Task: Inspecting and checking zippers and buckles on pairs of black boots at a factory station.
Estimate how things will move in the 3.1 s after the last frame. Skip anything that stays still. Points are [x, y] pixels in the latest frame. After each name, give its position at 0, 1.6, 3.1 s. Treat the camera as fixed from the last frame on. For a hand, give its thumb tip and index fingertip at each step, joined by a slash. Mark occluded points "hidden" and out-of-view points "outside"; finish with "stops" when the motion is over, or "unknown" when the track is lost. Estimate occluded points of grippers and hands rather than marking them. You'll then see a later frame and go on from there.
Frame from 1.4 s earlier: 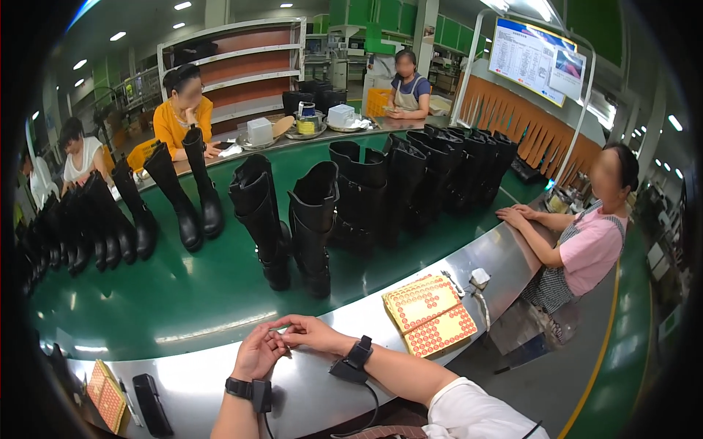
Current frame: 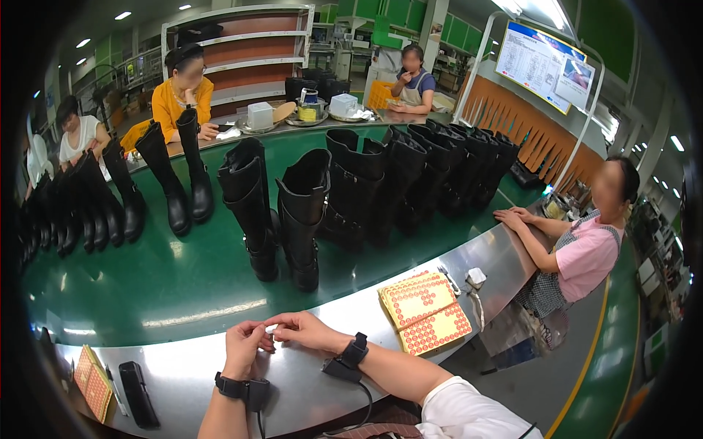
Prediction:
small white scrap: [271, 327] [269, 326] [257, 333]
right hand: [276, 332]/[264, 326] [275, 330]/[266, 323] [271, 346]/[258, 334]

